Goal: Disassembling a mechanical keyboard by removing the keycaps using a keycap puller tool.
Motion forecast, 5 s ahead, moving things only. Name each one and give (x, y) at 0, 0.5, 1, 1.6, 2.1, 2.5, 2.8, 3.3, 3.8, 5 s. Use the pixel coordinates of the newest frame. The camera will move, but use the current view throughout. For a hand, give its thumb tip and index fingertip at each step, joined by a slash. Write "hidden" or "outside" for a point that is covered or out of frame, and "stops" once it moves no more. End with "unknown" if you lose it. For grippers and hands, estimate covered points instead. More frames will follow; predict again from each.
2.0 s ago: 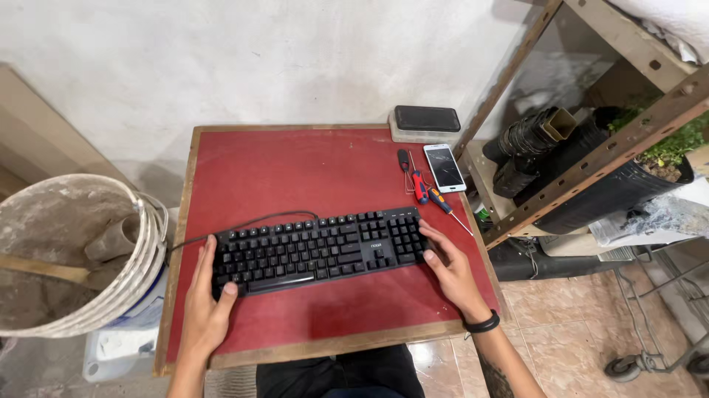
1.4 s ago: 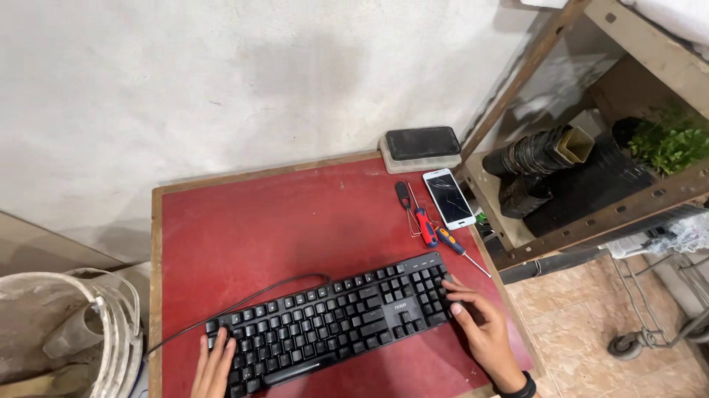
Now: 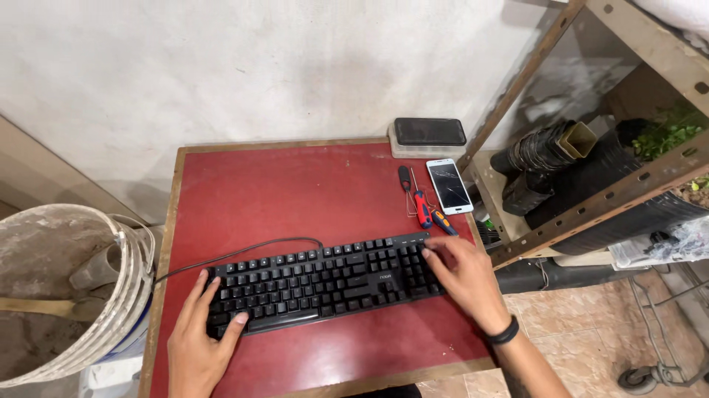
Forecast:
black wire keycap puller: (405, 182) (405, 181) (335, 183) (216, 243) (216, 261) (232, 232) (241, 216) (252, 212) (262, 209) (279, 198)
black keycap: (207, 275) (207, 275) hidden hidden hidden (214, 265) (221, 256) (227, 254) (231, 253) (254, 236)
left hand: (243, 315)/(217, 278) (201, 256)/(191, 231) (199, 256)/(207, 254) (195, 258)/(202, 252) (194, 258)/(203, 251) (191, 262)/(201, 250) (215, 262)/(210, 244) (218, 262)/(213, 247) (218, 263)/(218, 249) (204, 272)/(209, 261)
right hand: (426, 251)/(425, 242) (402, 192)/(411, 191) (324, 201)/(323, 183) (197, 258)/(180, 250) (199, 267)/(187, 263) (210, 249)/(202, 247) (220, 232)/(214, 228) (231, 229)/(227, 226) (240, 224)/(238, 222) (261, 211)/(260, 208)

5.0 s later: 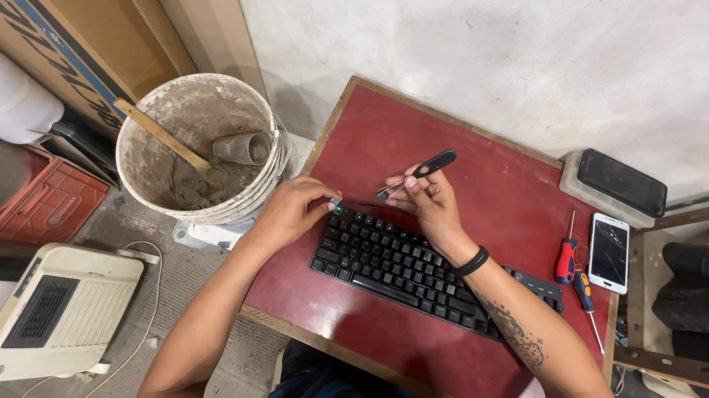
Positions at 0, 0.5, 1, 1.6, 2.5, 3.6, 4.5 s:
black wire keycap puller: (424, 170) (424, 172) (423, 173) (422, 173) (418, 178) (428, 180) (456, 194)
black keycap: (383, 195) (384, 197) (384, 198) (382, 200) (382, 201) (399, 187) (385, 121)
left hand: (335, 207)/(343, 199) (338, 210)/(338, 208) (343, 212)/(333, 204) (337, 210)/(336, 206) (349, 208)/(347, 201) (397, 194)/(393, 182) (383, 125)/(383, 118)
right hand: (409, 178)/(408, 173) (410, 181)/(408, 176) (409, 182)/(406, 177) (407, 183)/(404, 178) (403, 186)/(401, 182) (418, 180)/(415, 178) (438, 204)/(435, 196)

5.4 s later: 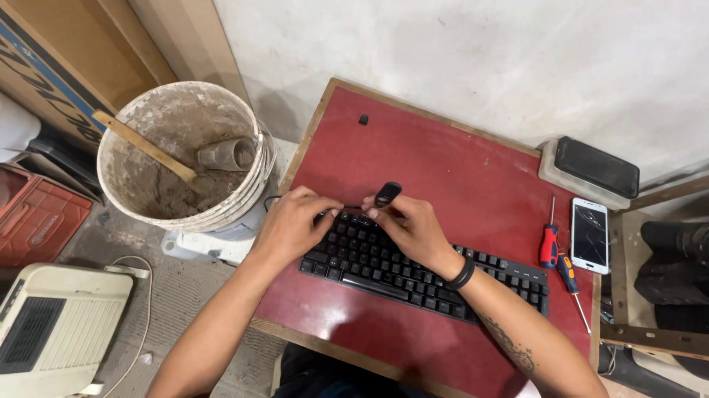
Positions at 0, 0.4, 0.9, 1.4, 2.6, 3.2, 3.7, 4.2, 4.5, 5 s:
black wire keycap puller: (384, 197) (352, 201) (366, 202) (365, 203) (443, 192) (441, 193) (442, 187) (374, 198) (364, 205) (366, 212)
black keycap: (345, 217) (345, 216) (345, 215) (346, 214) (373, 143) (374, 121) stops
left hand: (334, 214)/(337, 209) (330, 216)/(332, 207) (331, 221)/(331, 211) (345, 219)/(342, 208) (369, 145)/(369, 144) (370, 126)/(371, 121) (365, 157)/(365, 147) (343, 220)/(348, 214) (342, 222)/(340, 213) (342, 223)/(341, 214)
right hand: (371, 209)/(365, 200) (345, 209)/(343, 205) (353, 207)/(344, 204) (354, 207)/(350, 201) (425, 201)/(423, 194) (423, 203)/(420, 195) (424, 198)/(419, 189) (365, 209)/(362, 202) (357, 213)/(355, 210) (358, 215)/(352, 212)

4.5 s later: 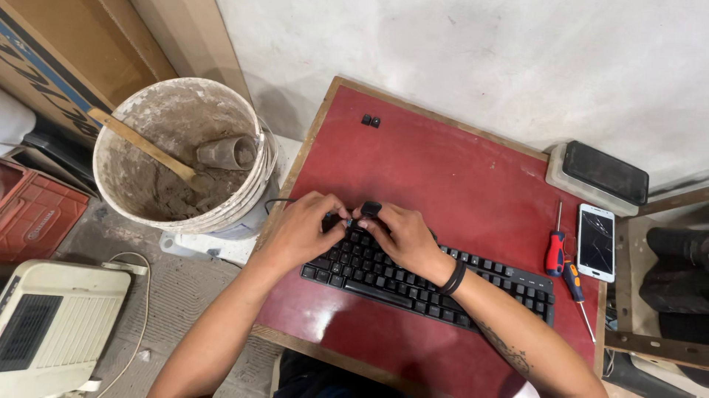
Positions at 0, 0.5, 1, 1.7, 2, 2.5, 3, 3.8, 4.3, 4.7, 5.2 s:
black wire keycap puller: (369, 210) (370, 216) (391, 206) (404, 193) (439, 173) (455, 183) (455, 184) (397, 203) (381, 220) (386, 224) (407, 207)
black keycap: hidden hidden (364, 218) (379, 209) (381, 186) (382, 145) (388, 127) stops
left hand: (345, 226)/(344, 217) (346, 226)/(344, 218) (349, 229)/(349, 216) (375, 220)/(373, 207) (376, 194)/(377, 186) (377, 147)/(378, 146) (384, 131)/(385, 125) (361, 220)/(365, 214) (357, 231)/(358, 217) (358, 233)/(358, 219) (370, 233)/(371, 216)
right hand: (361, 218)/(359, 214) (362, 220)/(356, 216) (374, 211)/(368, 206) (387, 202)/(385, 191) (421, 185)/(417, 175) (438, 195)/(438, 185) (437, 196)/(436, 186) (386, 215)/(381, 204) (374, 224)/(368, 221) (380, 224)/(371, 220) (387, 214)/(383, 211)

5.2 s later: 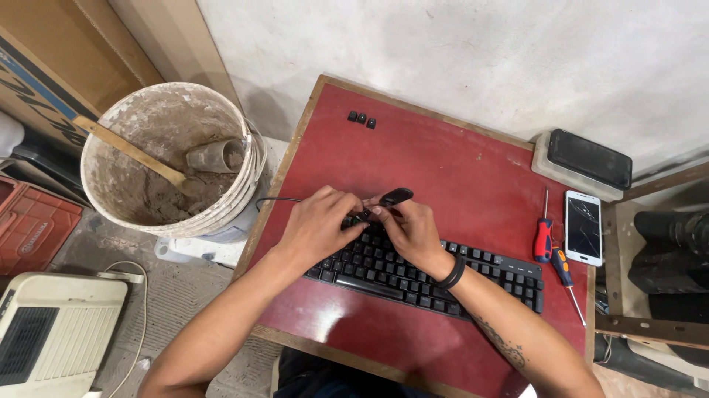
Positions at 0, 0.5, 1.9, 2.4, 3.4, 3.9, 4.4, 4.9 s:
black wire keycap puller: (392, 199) (412, 190) (412, 187) (407, 197) (423, 189) (457, 171) (473, 182) (472, 186)
black keycap: (364, 216) (374, 204) (376, 200) (381, 199) (394, 191) (379, 169) (379, 141) (381, 128)
blue keyboard switch: hidden (359, 205) hidden (356, 224) stops
left hand: (359, 227)/(358, 210) (356, 214)/(359, 196) (354, 224)/(352, 210) (375, 206)/(376, 193) (392, 200)/(388, 184) (377, 180)/(380, 171) (376, 145)/(376, 143) (378, 131)/(379, 126)
right hand: (373, 206)/(369, 204) (391, 197)/(386, 191) (391, 195)/(388, 190) (392, 196)/(390, 192) (406, 187)/(405, 181) (436, 178)/(435, 169) (455, 187)/(454, 180) (454, 189)/(453, 184)

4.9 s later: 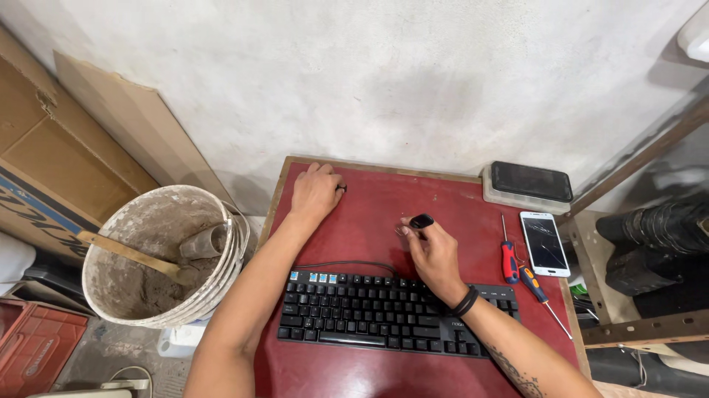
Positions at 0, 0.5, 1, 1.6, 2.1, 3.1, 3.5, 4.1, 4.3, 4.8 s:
black wire keycap puller: (419, 222) (419, 223) (418, 223) (418, 223) (417, 222) (355, 251) (341, 263) (358, 255) (357, 252) (361, 247)
black keycap: (342, 279) (342, 279) (342, 279) (342, 279) (342, 279) hidden hidden (343, 274) (346, 271) (349, 261)
left hand: (340, 191)/(340, 187) (340, 193)/(340, 189) (337, 193)/(338, 188) (333, 190)/(334, 186) (307, 192)/(307, 182) (327, 277)/(329, 269) (327, 281)/(330, 276) (332, 282)/(331, 265) (336, 280)/(335, 261) (347, 271)/(338, 256)
right hand: (405, 229)/(402, 224) (405, 229)/(402, 224) (405, 230)/(402, 224) (405, 229)/(402, 224) (403, 229)/(400, 225) (344, 263)/(342, 257) (335, 270)/(333, 267) (343, 263)/(338, 259) (344, 260)/(341, 254) (349, 252)/(345, 246)

